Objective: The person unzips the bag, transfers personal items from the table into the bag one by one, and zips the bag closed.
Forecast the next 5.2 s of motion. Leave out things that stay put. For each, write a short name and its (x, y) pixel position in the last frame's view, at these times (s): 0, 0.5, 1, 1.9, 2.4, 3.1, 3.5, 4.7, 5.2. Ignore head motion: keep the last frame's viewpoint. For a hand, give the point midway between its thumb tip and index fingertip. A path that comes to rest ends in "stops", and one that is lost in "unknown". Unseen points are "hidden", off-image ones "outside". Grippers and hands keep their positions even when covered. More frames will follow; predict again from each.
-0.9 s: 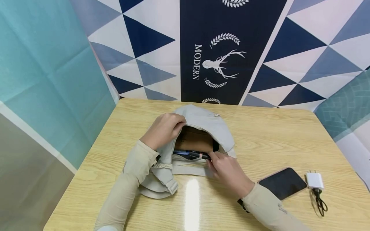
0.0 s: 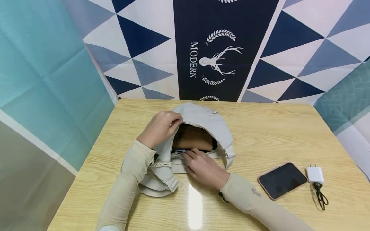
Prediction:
light grey shoulder bag: (188, 135) (189, 136) (190, 134) (187, 136) (183, 137) stops
left hand: (189, 122) (192, 126) (198, 137) (183, 143) (162, 170) (174, 191) (177, 190) (172, 190) (172, 191)
right hand: (189, 160) (188, 164) (199, 176) (196, 182) (178, 174) (179, 177) (184, 175) (199, 162) (210, 157)

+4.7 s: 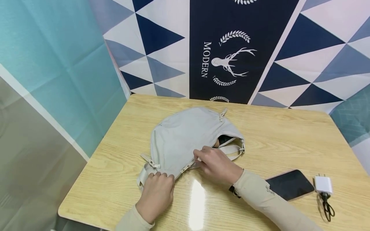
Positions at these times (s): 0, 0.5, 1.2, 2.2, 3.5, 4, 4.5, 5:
light grey shoulder bag: (188, 135) (189, 135) (193, 134) (193, 137) (196, 139) (201, 141) (203, 140) (206, 137)
left hand: (176, 185) (176, 186) (191, 163) (184, 165) (181, 163) (180, 157) (183, 149) (228, 148)
right hand: (204, 160) (216, 156) (219, 153) (252, 142) (266, 160) (261, 180) (252, 170) (259, 158)

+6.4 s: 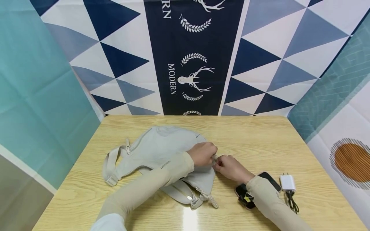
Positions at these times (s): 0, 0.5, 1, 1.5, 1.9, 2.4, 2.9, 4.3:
left hand: (218, 158) (215, 154) (204, 155) (196, 156) (193, 153) (183, 151) (178, 151) (130, 152)

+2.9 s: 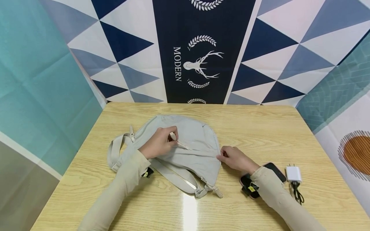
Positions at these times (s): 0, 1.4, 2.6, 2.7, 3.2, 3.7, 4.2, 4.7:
left hand: (184, 142) (134, 142) (141, 133) (149, 134) (181, 143) (182, 147) stops
right hand: (226, 158) (226, 157) (228, 159) (227, 159) (203, 155) (201, 159) (199, 164) (200, 168)

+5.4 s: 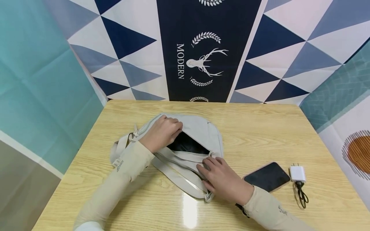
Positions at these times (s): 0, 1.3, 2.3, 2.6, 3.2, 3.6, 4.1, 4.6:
light grey shoulder bag: (182, 142) (189, 143) stops
black smartphone in pink case: (267, 178) (267, 178) (267, 178) (266, 182) (256, 176) (258, 173) (260, 171) (260, 166)
left hand: (186, 131) (194, 114) (192, 117) (191, 119) (190, 122) stops
right hand: (206, 173) (203, 169) (261, 180) (271, 181) (267, 179) (268, 176) (272, 174) (275, 170)

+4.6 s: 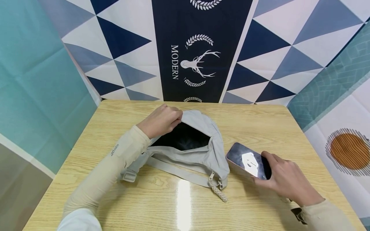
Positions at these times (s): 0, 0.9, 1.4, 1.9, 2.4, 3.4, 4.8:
black smartphone in pink case: (250, 162) (212, 155) (196, 151) (185, 146) (183, 142) (185, 139) (181, 136)
right hand: (264, 166) (226, 157) (205, 152) (191, 151) (191, 147) (201, 156) (183, 148)

